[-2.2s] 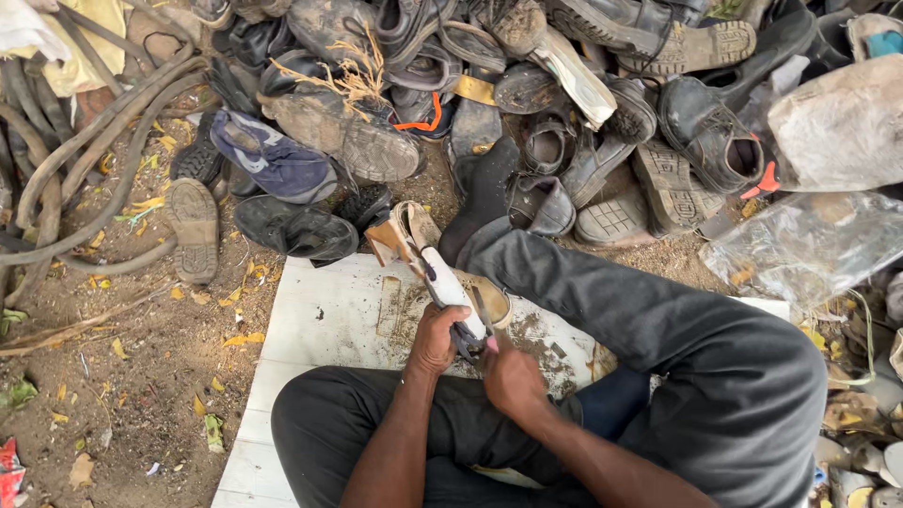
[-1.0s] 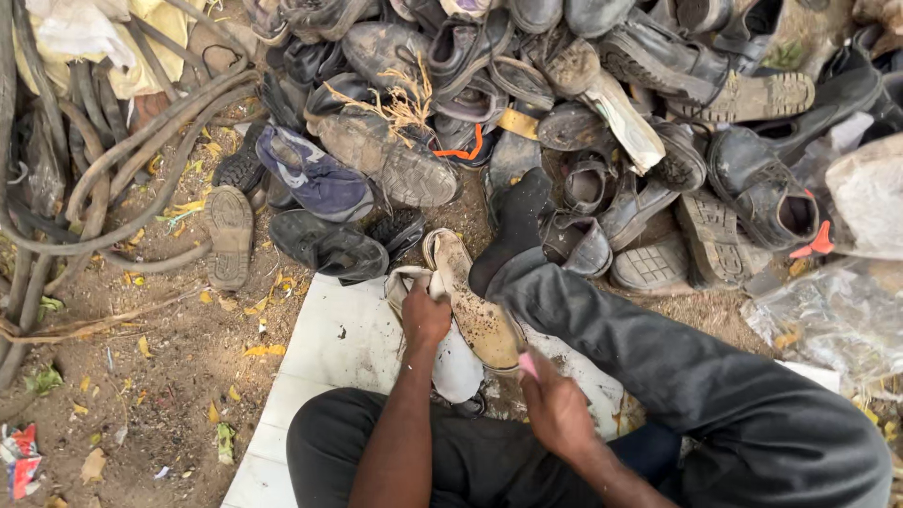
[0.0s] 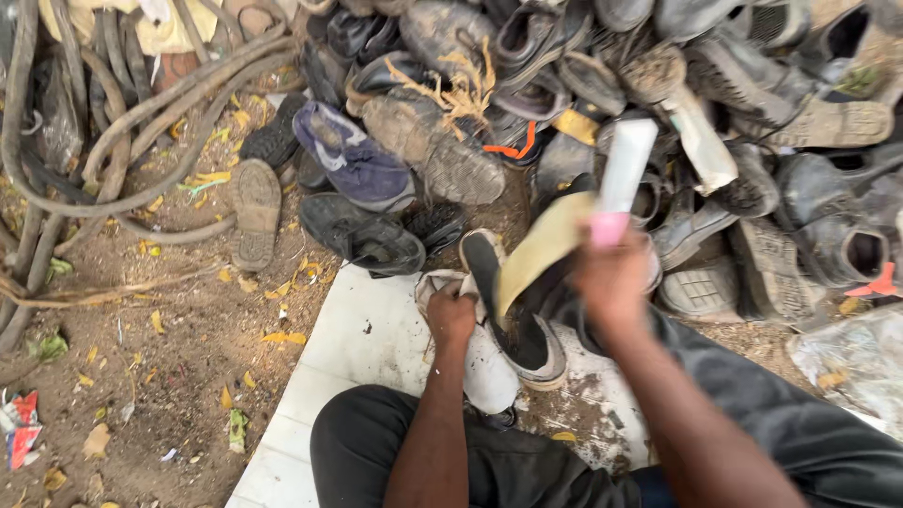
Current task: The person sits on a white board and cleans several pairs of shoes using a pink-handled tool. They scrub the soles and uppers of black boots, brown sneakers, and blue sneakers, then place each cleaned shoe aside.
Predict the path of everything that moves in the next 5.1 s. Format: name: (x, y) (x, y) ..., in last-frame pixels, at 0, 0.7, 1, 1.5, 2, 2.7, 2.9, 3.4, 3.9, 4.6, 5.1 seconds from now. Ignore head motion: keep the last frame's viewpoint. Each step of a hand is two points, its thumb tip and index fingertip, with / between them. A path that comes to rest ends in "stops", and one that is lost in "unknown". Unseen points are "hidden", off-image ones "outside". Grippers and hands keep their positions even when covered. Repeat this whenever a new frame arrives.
pink-handled knife: (621, 183) (548, 318) (498, 302) (497, 327) (497, 328) (514, 363) (503, 351) (500, 363) (499, 385) (557, 382) (551, 375)
white shoe upper: (473, 353) (472, 352) (469, 357) (465, 359) (467, 359) (467, 360) (459, 351) (448, 344) (474, 381) (501, 343) (449, 360)
white shoe sole: (512, 313) (523, 331) (517, 334) (515, 336) (512, 329) (523, 332) (514, 320) (523, 322) (524, 336) (536, 343) (531, 344)
left hand: (473, 294)/(469, 284) (488, 294)/(477, 288) (483, 295)/(477, 293) (481, 297)/(476, 299) (477, 298)/(466, 294) (469, 301)/(460, 299) (473, 310)/(462, 307) (478, 330)/(468, 328) (511, 407)/(502, 415) (537, 340)/(505, 293) (447, 330)/(451, 322)
right hand: (587, 232)/(590, 229) (574, 356)/(564, 332) (500, 310)/(499, 300) (507, 343)/(496, 320) (502, 344)/(490, 321) (534, 416)/(530, 361) (523, 380)/(502, 342) (521, 383)/(504, 362) (531, 415)/(511, 391) (571, 402)/(560, 370) (573, 407)/(564, 372)

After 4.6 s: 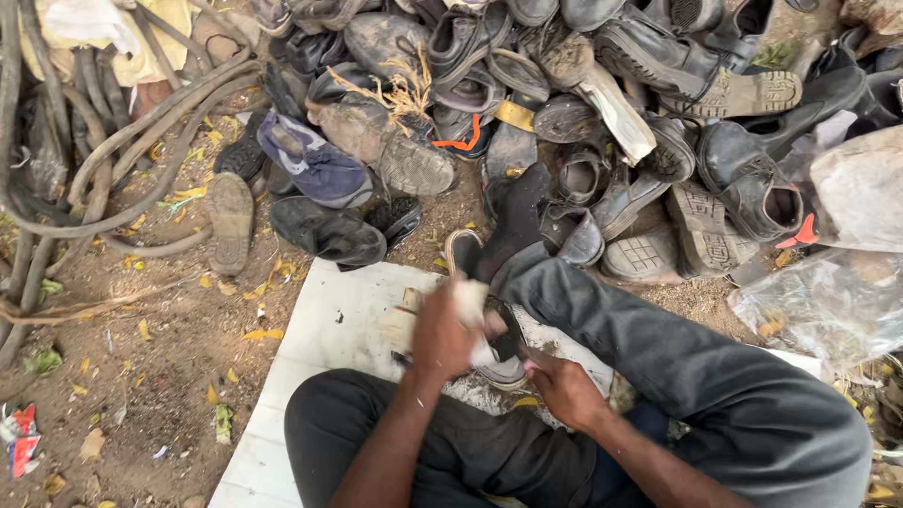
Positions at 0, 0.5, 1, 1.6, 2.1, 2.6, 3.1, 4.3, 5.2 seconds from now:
pink-handled knife: (519, 353) (515, 347) (509, 348) (502, 370) (498, 374) (538, 329) (552, 339) (531, 342) (470, 319)
white shoe upper: (459, 317) (415, 339) (627, 251) (232, 216) (433, 196) hidden hidden hidden hidden
white shoe sole: (488, 313) (485, 316) (485, 316) (485, 316) (485, 316) (483, 307) (214, 279) hidden hidden
black leather shoe upper: (327, 233) (327, 233) (327, 233) (327, 233) (327, 233) (327, 233) (327, 233) (414, 298) (436, 281)
left hand: (491, 312)/(460, 272) (411, 312)/(415, 304) (716, 310)/(733, 269) (198, 238)/(219, 217) (360, 255)/(359, 240) (463, 303)/(442, 296) (320, 318)/(320, 327) (426, 340)/(402, 337) (434, 326)/(433, 315)
right hand: (533, 370)/(522, 342) (535, 375)/(528, 344) (532, 376)/(520, 352) (528, 392)/(518, 370) (527, 397)/(515, 374) (553, 360)/(552, 333) (568, 362)/(565, 336) (546, 369)/(544, 340) (485, 341)/(480, 322)

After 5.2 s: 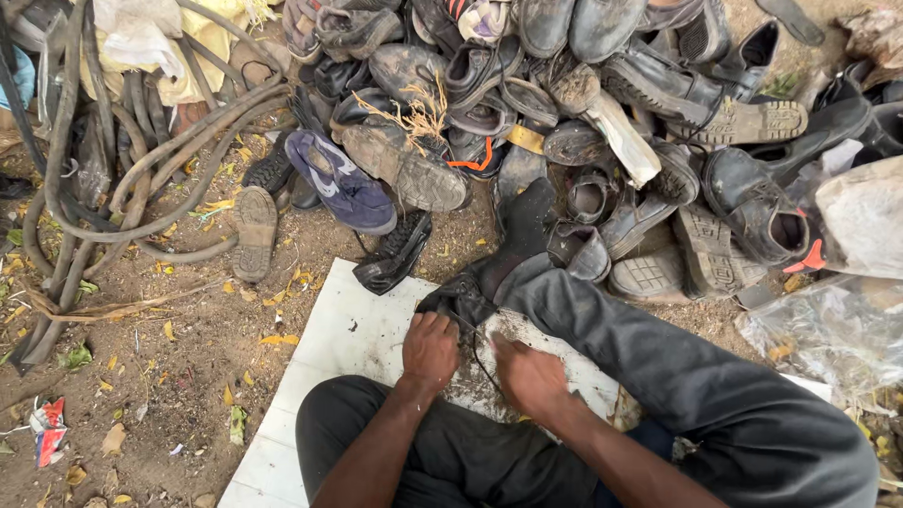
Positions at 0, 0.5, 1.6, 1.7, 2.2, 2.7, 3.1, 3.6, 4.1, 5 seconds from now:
pink-handled knife: (488, 339) (490, 352) (474, 348) (485, 364) (491, 401) (530, 418) (540, 422) (542, 402) (530, 426) (548, 383)
black leather shoe upper: (457, 301) (456, 302) (466, 311) (468, 311) (478, 312) (500, 320) (510, 319) (516, 317) (512, 321) (480, 348)
left hand: (453, 344)/(453, 334) (455, 344)/(456, 334) (464, 339)/(457, 331) (463, 339)/(458, 331) (486, 346)/(480, 341) (521, 346)/(523, 342) (525, 339)/(527, 337) (523, 326)/(529, 326) (514, 323)/(517, 318) (530, 365)/(527, 360)
right hand: (503, 361)/(498, 342) (508, 379)/(502, 354) (481, 363)/(485, 367) (489, 383)/(486, 381) (495, 416)/(497, 410) (531, 431)/(531, 415) (541, 440)/(544, 428) (539, 429)/(541, 437) (532, 432)/(533, 417) (548, 402)/(548, 383)

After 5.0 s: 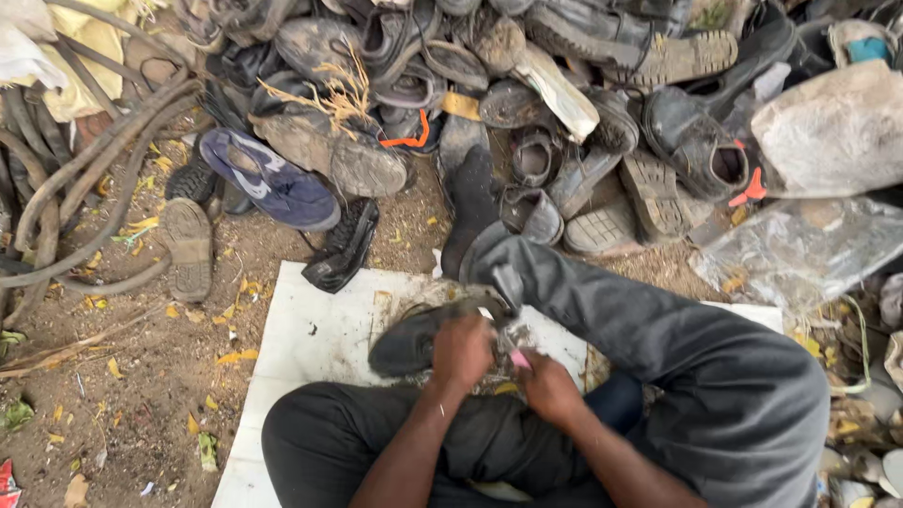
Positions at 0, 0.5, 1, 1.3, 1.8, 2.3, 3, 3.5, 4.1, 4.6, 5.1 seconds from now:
pink-handled knife: (512, 350) (501, 345) (481, 339) (479, 332) (479, 369) (473, 386) (477, 329) (479, 370) (506, 402) (504, 400) (501, 346)
black leather shoe upper: (435, 333) (442, 319) (434, 308) (434, 298) (422, 318) (417, 318) (428, 292) (434, 307) (443, 308) (439, 304) (417, 329)
dark shoe sole: hidden hidden hidden hidden hidden hidden (455, 308) (461, 306) (472, 302) (480, 299) (469, 312)
left hand: (491, 336)/(488, 332) (474, 305)/(461, 303) (457, 291)/(453, 300) (443, 288)/(446, 294) (415, 297)/(416, 290) (411, 297)/(410, 287) (456, 299)/(432, 305) (452, 299)/(435, 310) (443, 296)/(443, 307) (441, 300)/(450, 314) (419, 317)/(397, 278)
right hand: (514, 369)/(512, 350) (501, 357)/(502, 344) (489, 354)/(490, 349) (482, 351)/(479, 343) (482, 376)/(482, 353) (485, 406)/(494, 395) (486, 339)/(481, 332) (490, 382)/(495, 381) (509, 431)/(513, 406) (501, 426)/(511, 410) (513, 370)/(512, 348)

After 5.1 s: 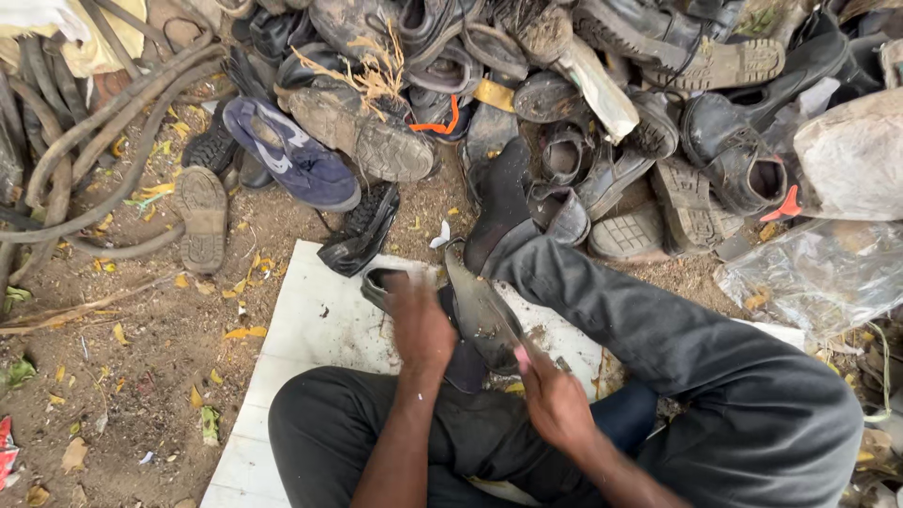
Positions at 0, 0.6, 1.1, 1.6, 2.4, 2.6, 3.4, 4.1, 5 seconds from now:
pink-handled knife: (515, 346) (464, 326) (489, 356) (494, 351) (518, 344) (501, 339) (503, 364) (494, 357) (525, 307)
black leather shoe upper: (430, 322) (427, 336) (433, 337) (437, 347) (394, 276) (402, 284) (400, 306) hidden hidden
dark shoe sole: (484, 309) (476, 310) (486, 312) (490, 303) (477, 321) (465, 319) (457, 318) (457, 318) (35, 235)
left hand: (433, 310)/(414, 269) (445, 303)/(439, 301) (442, 300)/(438, 307) (440, 306)/(433, 311) (420, 270)/(389, 248) (469, 313)/(439, 278) (424, 310)/(422, 309) (823, 234)/(815, 204) (290, 309)/(290, 311)
right hand: (526, 371)/(526, 348) (483, 344)/(482, 334) (504, 369)/(494, 336) (512, 388)/(494, 339) (544, 365)/(538, 349) (515, 359)/(509, 340) (518, 387)/(506, 362) (520, 389)/(518, 375) (541, 335)/(538, 309)

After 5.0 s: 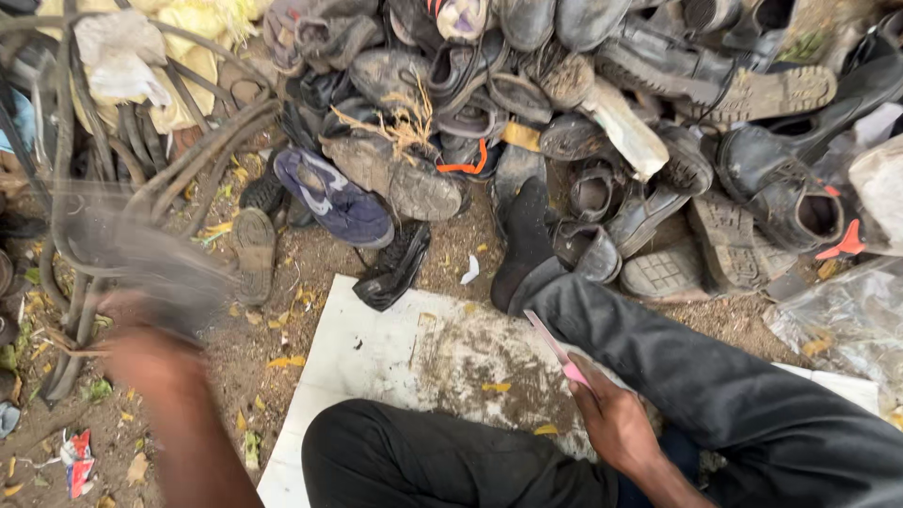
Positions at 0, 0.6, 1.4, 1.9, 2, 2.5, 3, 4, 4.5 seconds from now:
pink-handled knife: (556, 349) (518, 367) (545, 344) (572, 348) (557, 346) (536, 388) (481, 370) (475, 377) (478, 393)
blue sneaker: (333, 198) (340, 179) (431, 359) (419, 341) (436, 348) (450, 337) (431, 340) (428, 332) (435, 340)
left hand: (337, 333)/(338, 335) (362, 213)/(358, 216) (440, 383)/(429, 372) (401, 333)/(404, 318) (439, 346)/(425, 340) (445, 350)/(445, 344) (447, 369)/(449, 365) (454, 364)/(448, 363) (456, 363)/(453, 360)
right hand: (571, 379)/(570, 352) (540, 395)/(535, 366) (563, 381)/(567, 350) (580, 381)/(585, 348) (574, 385)/(578, 354) (545, 413)/(545, 380) (499, 399)/(490, 365) (506, 418)/(494, 385) (513, 431)/(503, 390)

